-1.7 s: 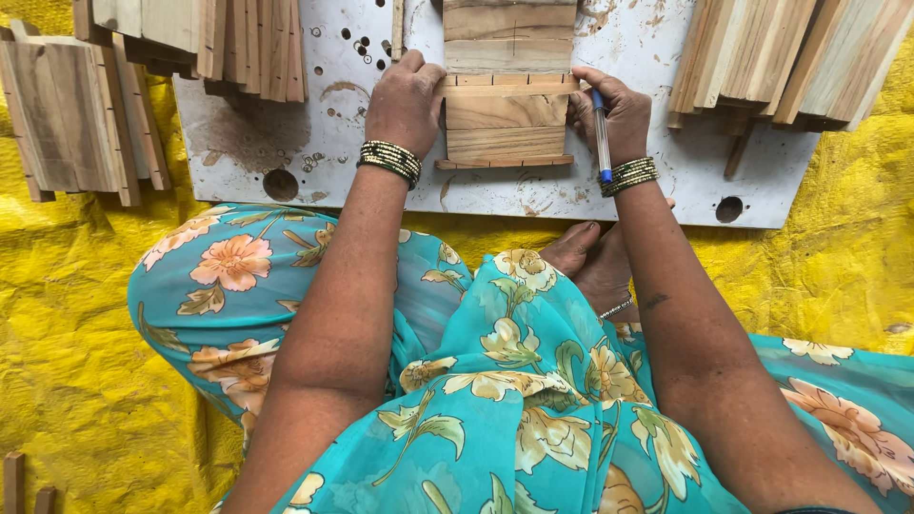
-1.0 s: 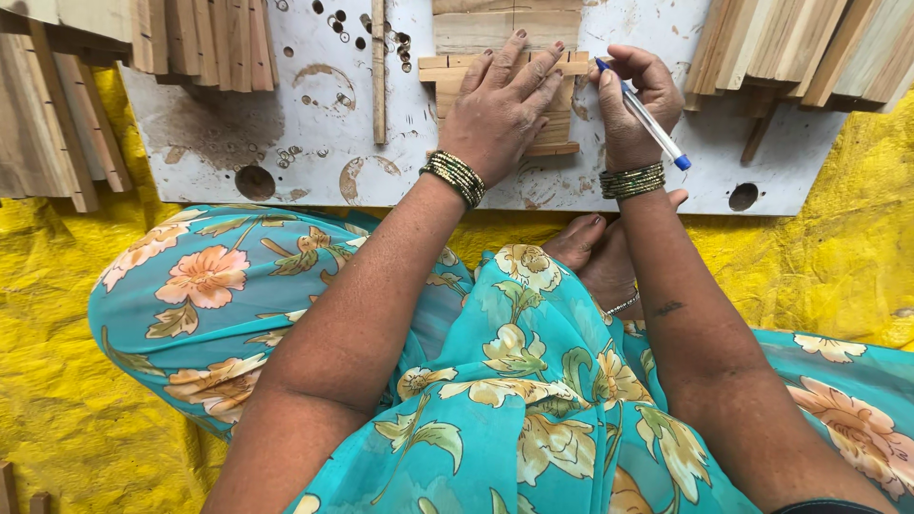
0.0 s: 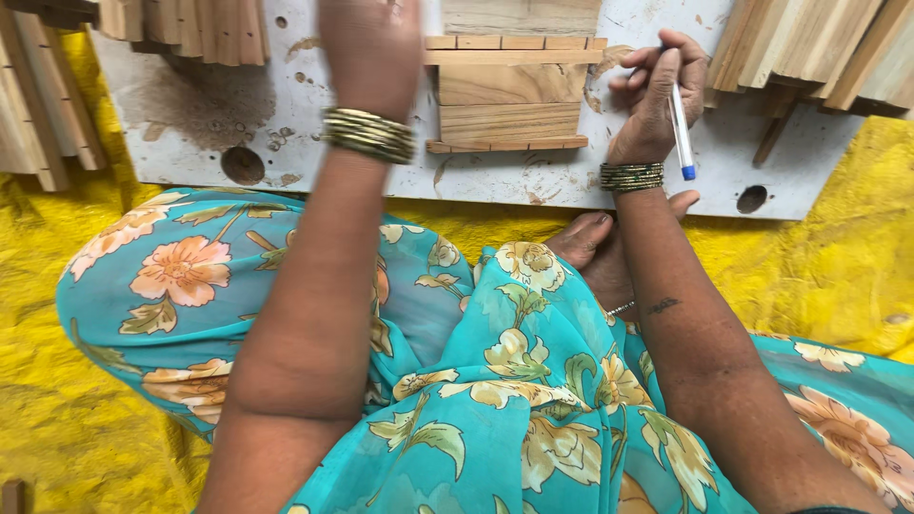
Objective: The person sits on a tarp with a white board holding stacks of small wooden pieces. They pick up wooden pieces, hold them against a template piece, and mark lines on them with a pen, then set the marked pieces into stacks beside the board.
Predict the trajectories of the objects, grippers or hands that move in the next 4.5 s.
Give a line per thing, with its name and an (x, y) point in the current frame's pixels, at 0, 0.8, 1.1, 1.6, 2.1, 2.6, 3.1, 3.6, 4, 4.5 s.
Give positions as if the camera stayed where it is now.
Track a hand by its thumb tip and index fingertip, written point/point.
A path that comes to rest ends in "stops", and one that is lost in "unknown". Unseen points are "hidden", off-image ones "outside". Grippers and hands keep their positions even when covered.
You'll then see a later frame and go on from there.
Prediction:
blue and clear ballpoint pen: (680, 126) (676, 105) (640, 109) (630, 109) (627, 112) (627, 120) (645, 121) (656, 113) (663, 105) (655, 103)
wooden panel with edge rails: (510, 101) (510, 101) (511, 103) (511, 101) (511, 97) (530, 99) (511, 105) stops
left hand: outside/(405, 20) outside (414, 83)/(407, 15) (432, 62)/(423, 19) (432, 55)/(426, 34) (499, 86)/(517, 50) (540, 163)/(569, 65) (540, 141)/(569, 58) (560, 99)/(570, 58) (557, 97)/(562, 71)
right hand: (678, 48)/(670, 29) (654, 40)/(658, 24) (599, 67)/(624, 47) (590, 61)/(615, 55) (585, 56)/(603, 27) (583, 63)/(599, 36) (614, 61)/(616, 39) (613, 67)/(616, 58) (606, 61)/(614, 60) (602, 60)/(606, 54)

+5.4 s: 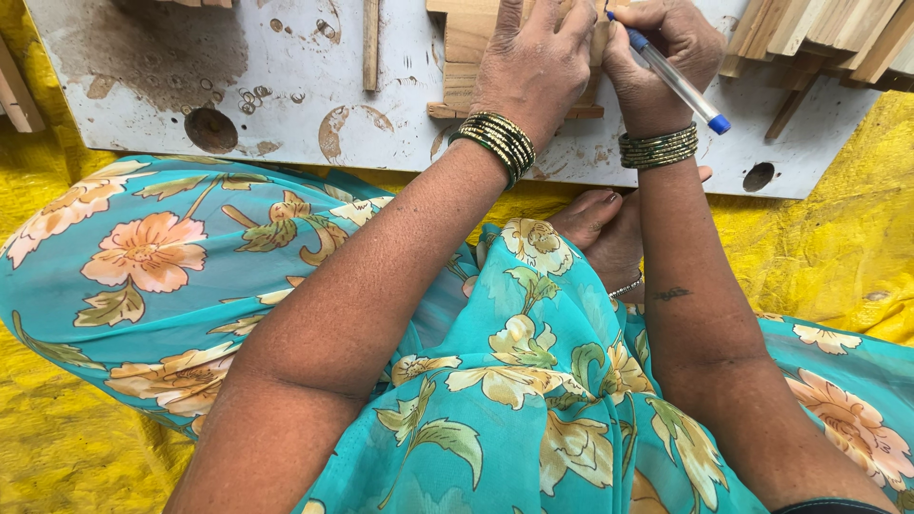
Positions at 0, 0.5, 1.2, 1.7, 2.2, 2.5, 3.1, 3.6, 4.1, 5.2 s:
blue and clear ballpoint pen: (668, 73) (668, 75) (653, 63) (638, 63) (630, 62) (629, 66) (630, 65) (630, 63) (628, 66) (603, 49)
wooden panel with edge rails: (517, 60) (516, 59) (527, 54) (534, 50) (532, 50) (533, 51) (533, 53) (533, 52) (531, 53) (523, 46)
left hand: (562, 54)/(573, 21) (564, 51)/(572, 23) (522, 121)/outside (531, 41)/outside (532, 43)/outside (536, 40)/outside (534, 41)/outside (534, 43)/(545, 3) (530, 45)/(543, 3) (492, 72)/outside
right hand: (615, 22)/(622, 12) (613, 19)/(618, 13) (601, 12)/(607, 3) (584, 13)/(590, 4) (577, 8)/outside (575, 13)/(585, 2) (576, 14)/(584, 4) (576, 15)/(583, 4) (573, 14)/(581, 5) (548, 6)/outside

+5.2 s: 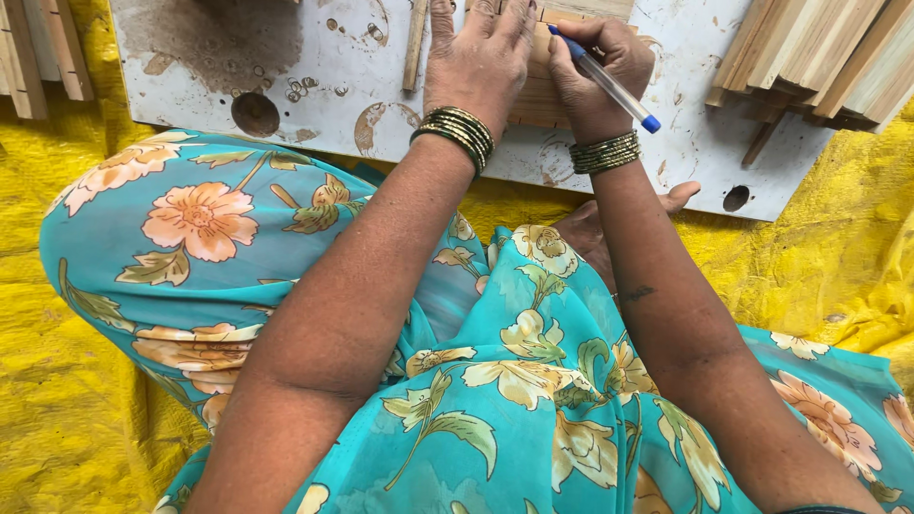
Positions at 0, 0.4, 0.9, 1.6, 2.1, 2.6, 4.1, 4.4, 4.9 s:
blue and clear ballpoint pen: (604, 79) (601, 78) (600, 85) (598, 77) (597, 81) (626, 75) (575, 63) (572, 63) (567, 70)
left hand: (501, 93)/outside (510, 60)/(524, 8) (510, 62)/(525, 15) (505, 62)/(519, 25) (504, 61)/(519, 25) (499, 72)/(519, 6) (481, 65)/outside (487, 50)/outside (483, 50)/outside
right hand: (557, 38)/(565, 31) (553, 34)/(561, 28) (550, 37)/(559, 33) (549, 33)/(559, 27) (547, 33)/(557, 29) (571, 30)/(576, 23) (525, 24)/(531, 18) (523, 23)/(530, 17) (516, 26)/(522, 23)

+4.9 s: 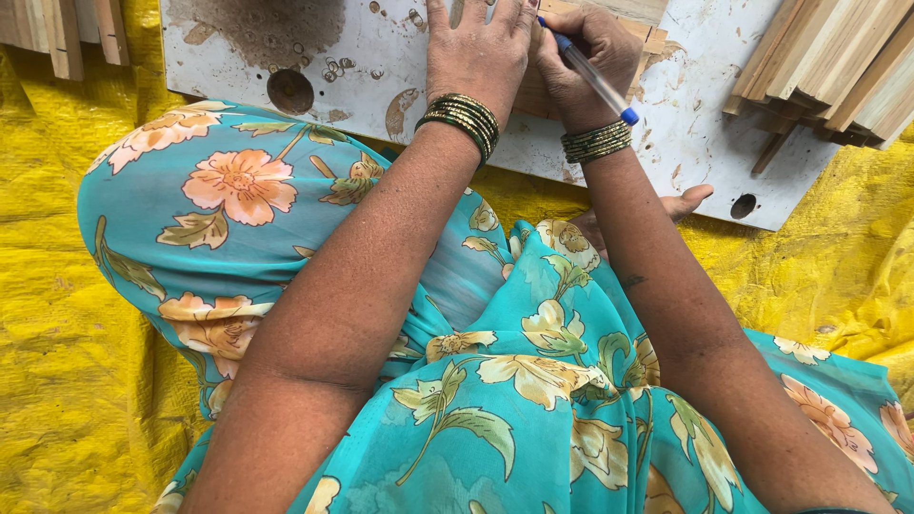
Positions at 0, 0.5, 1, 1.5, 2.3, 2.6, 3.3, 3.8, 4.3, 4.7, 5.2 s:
blue and clear ballpoint pen: (588, 71) (589, 72) (589, 73) (588, 73) (723, 86) (655, 92) outside (849, 81) (789, 99) (797, 113) outside
wooden panel with edge rails: (538, 67) (538, 68) (539, 67) (538, 67) (559, 66) (551, 59) outside outside stops
wooden panel with edge rails, pale two-tone: (885, 94) (885, 94) (885, 94) (885, 94) (885, 94) (885, 94) (885, 94) (885, 94) outside (904, 59) outside
left hand: (505, 49)/outside (502, 48)/outside (501, 50)/outside (502, 50)/outside (493, 47)/(478, 22) (498, 43)/(486, 38) outside outside outside (259, 6)/outside (264, 5)/outside
right hand: (542, 26)/(548, 23) (543, 25)/(549, 20) (541, 27)/(550, 21) (541, 26)/(549, 23) (719, 19)/(700, 11) (637, 46)/(617, 46) (902, 13)/(857, 7) (839, 174)/(819, 162) (793, 60)/(876, 74) (820, 75)/(828, 91) outside

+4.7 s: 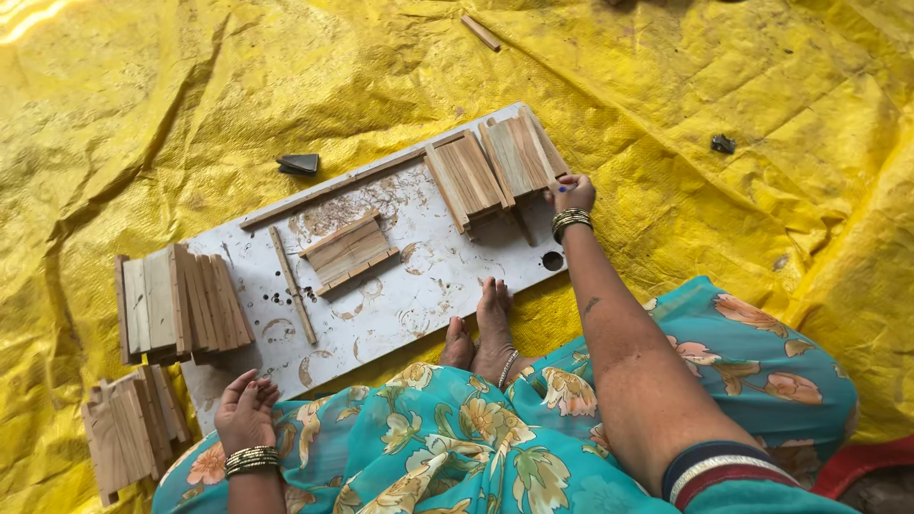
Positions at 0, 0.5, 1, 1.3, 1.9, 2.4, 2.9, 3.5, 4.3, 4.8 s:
blue and clear ballpoint pen: (561, 187) (679, 167) (668, 200) (636, 215) (705, 233) (739, 193) (560, 212) (527, 219) (456, 245) (424, 254)
wooden panel with edge rails, pale two-tone: (523, 151) (643, 151) (652, 200) (597, 227) (594, 265) (550, 237) (428, 263) (428, 263) (394, 306) (376, 299)
left hand: (249, 379)/(248, 369) (248, 377)/(250, 364) (249, 374)/(251, 360) (275, 366)/(274, 351) (415, 385)/(414, 371) (445, 392)/(439, 384) (457, 327)/(453, 318) (461, 312)/(458, 299) (454, 335)/(454, 323) (349, 297)/(340, 288)
right hand: (544, 168)/(561, 167) (679, 139)/(696, 140) (721, 152)/(689, 174) (653, 175)/(660, 183) (692, 160)/(710, 181) (665, 139)/(700, 146) (488, 171)/(497, 177) (474, 194)/(492, 196) (417, 238)/(434, 231) (398, 243)/(396, 231)

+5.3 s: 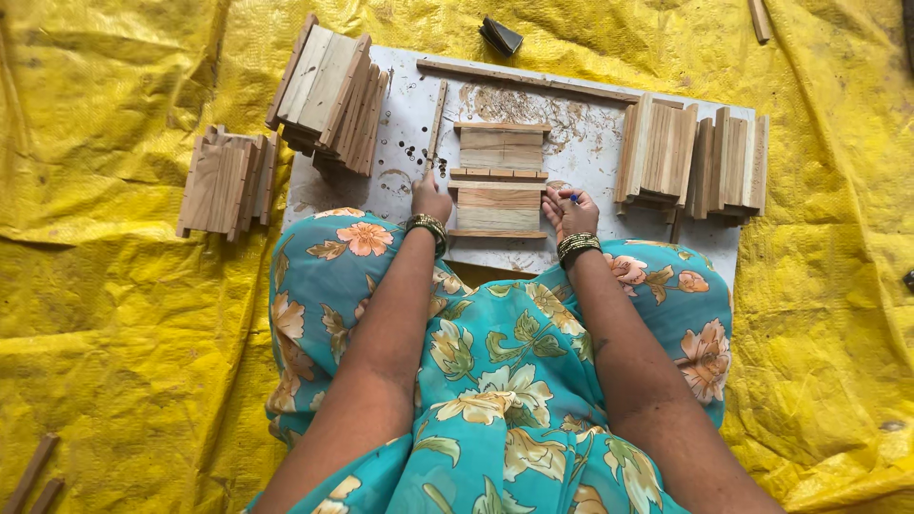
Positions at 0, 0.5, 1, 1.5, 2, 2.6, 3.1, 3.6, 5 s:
blue and clear ballpoint pen: (570, 196) (568, 193) (565, 195) (575, 194) (569, 193) (570, 196) (547, 204) (556, 199) (564, 196)
left hand: (445, 185)/(438, 162) (459, 180)/(457, 153) (455, 178)/(452, 157) (454, 174)/(453, 162) (445, 178)/(448, 160) (456, 179)/(452, 162) (457, 172)/(455, 163) stops

